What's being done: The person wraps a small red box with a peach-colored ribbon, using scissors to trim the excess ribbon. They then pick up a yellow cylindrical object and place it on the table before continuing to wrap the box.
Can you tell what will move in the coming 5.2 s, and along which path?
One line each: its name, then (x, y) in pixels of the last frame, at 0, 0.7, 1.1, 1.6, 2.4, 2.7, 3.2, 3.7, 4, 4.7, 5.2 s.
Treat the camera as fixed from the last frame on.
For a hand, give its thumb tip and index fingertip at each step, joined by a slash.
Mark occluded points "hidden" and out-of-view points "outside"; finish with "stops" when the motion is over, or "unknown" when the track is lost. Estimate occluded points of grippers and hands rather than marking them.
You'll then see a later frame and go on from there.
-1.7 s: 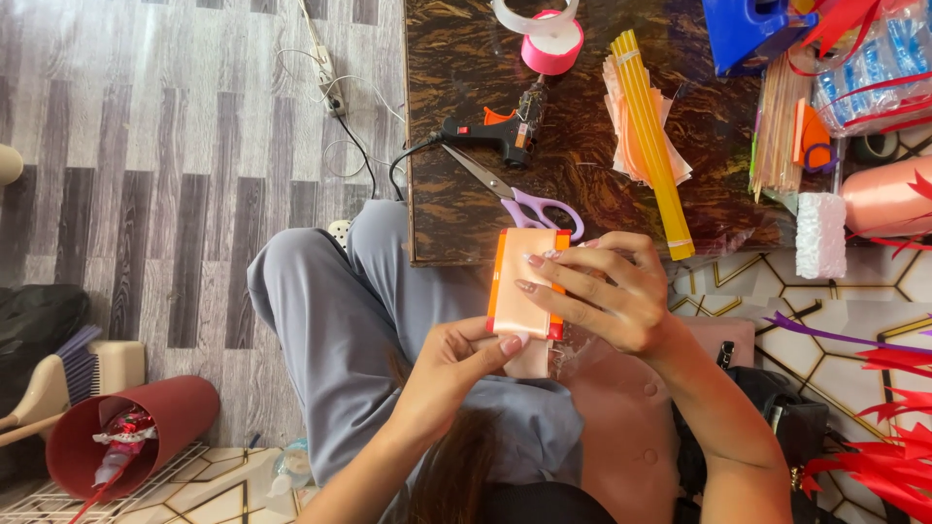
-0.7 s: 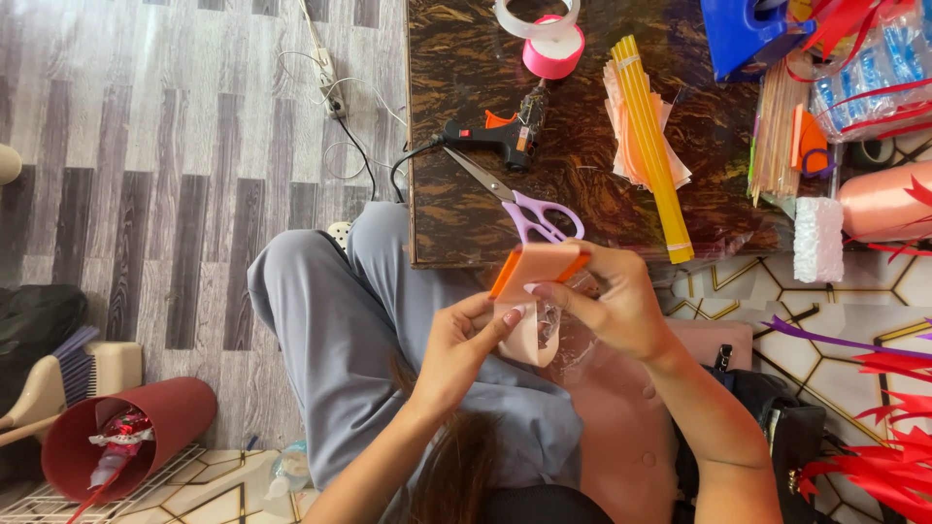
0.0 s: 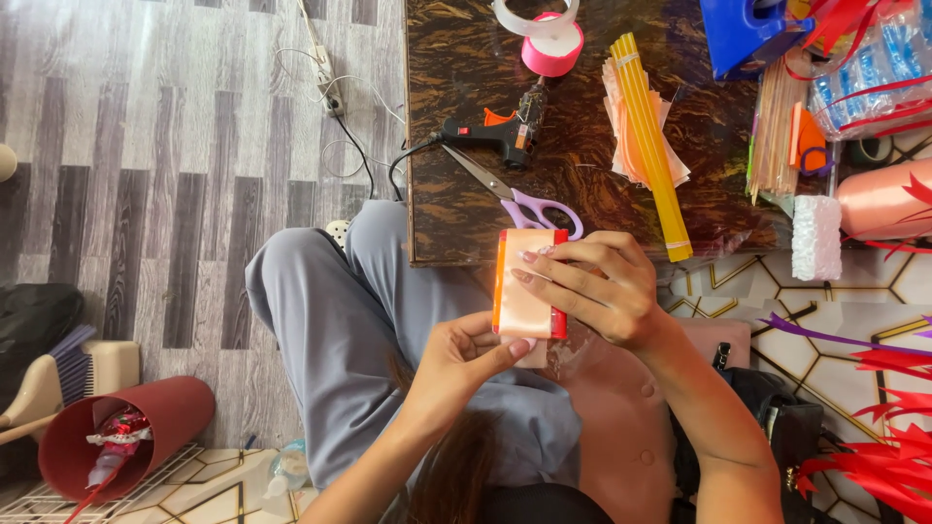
small flat red-orange box: (530, 282) (523, 270) (541, 269) (523, 280) (521, 259) (535, 266) (528, 275) (524, 270) (529, 274) (535, 279) (525, 266)
peach satin ribbon: (526, 303) (520, 291) (526, 300) (519, 300) (514, 285) (521, 298) (521, 297) (520, 292) (523, 298) (526, 298) (519, 288)
left hand: (520, 351)/(532, 323) (521, 326)/(527, 317) (520, 318)/(532, 308) (515, 335)/(525, 323) (510, 308)/(517, 307) (509, 307)/(518, 305) (513, 330)/(524, 318) (508, 323)/(518, 320) (511, 323)/(520, 318) (514, 336)/(527, 323) (508, 323)/(518, 319)
right hand: (542, 282)/(528, 276) (573, 254)/(569, 195) (544, 283)/(546, 266) (547, 288)/(530, 279) (543, 274)/(533, 252) (529, 287)/(530, 270) (552, 303)/(524, 270) (553, 250)/(555, 216) (552, 275)/(542, 258) (562, 285)/(541, 273) (563, 257)/(562, 239)

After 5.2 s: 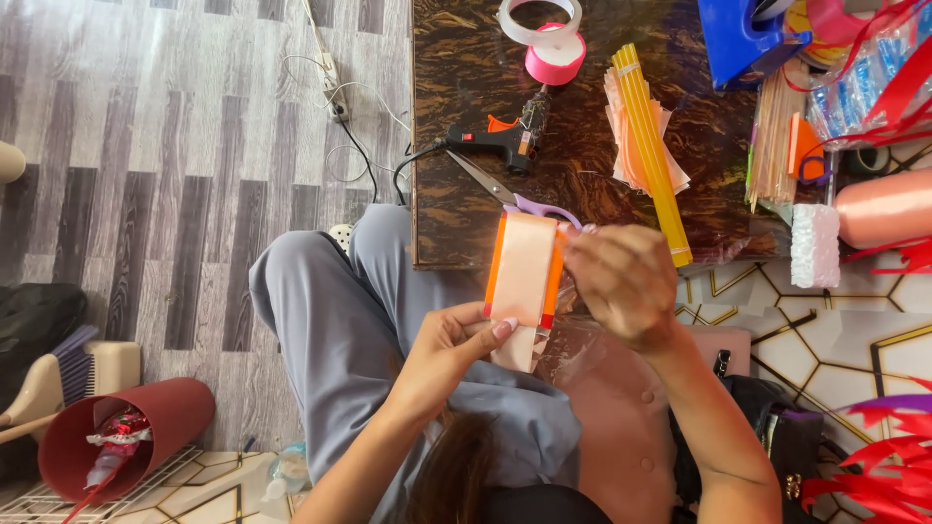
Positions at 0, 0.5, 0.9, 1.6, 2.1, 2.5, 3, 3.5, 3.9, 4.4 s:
left hand: (508, 325)/(519, 321) (510, 314)/(521, 305) (508, 316)/(519, 313) (502, 337)/(515, 321) (503, 325)/(517, 315) (502, 316)/(512, 301) (508, 312)/(521, 304) (504, 326)/(519, 312) (507, 320)/(518, 309) (509, 319)/(521, 317)
right hand: (563, 260)/(562, 243) (545, 298)/(543, 275) (539, 299)/(523, 272) (541, 303)/(523, 275) (548, 280)/(529, 270) (536, 292)/(532, 251) (541, 271)/(536, 258) (552, 311)/(525, 265) (560, 258)/(535, 249) (535, 301)/(532, 281)

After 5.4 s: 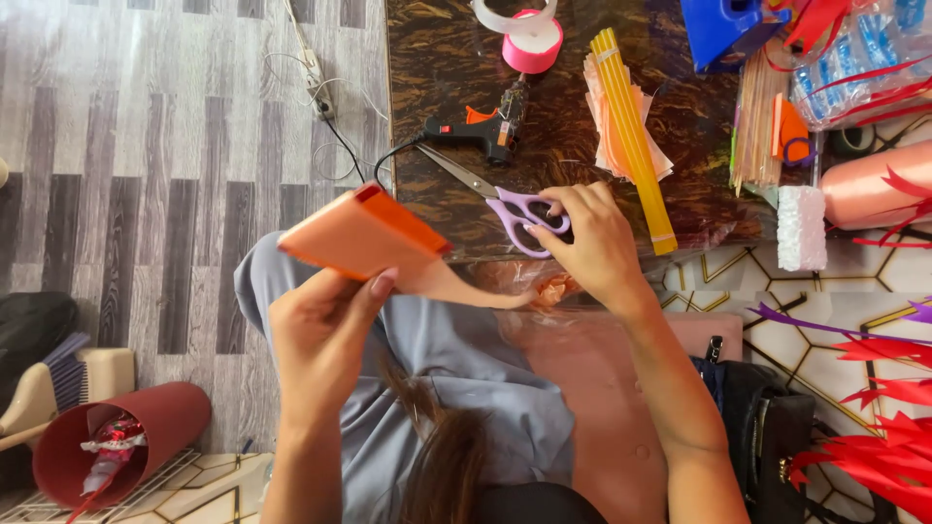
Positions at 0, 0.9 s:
small flat red-orange box: (361, 236) (418, 173)
peach satin ribbon: (402, 265) (437, 228)
purple-handled scissors: (497, 195) (544, 226)
left hand: (397, 278)/(398, 276) (418, 225)/(431, 219)
right hand: (535, 231)/(542, 196) (592, 258)/(592, 235)

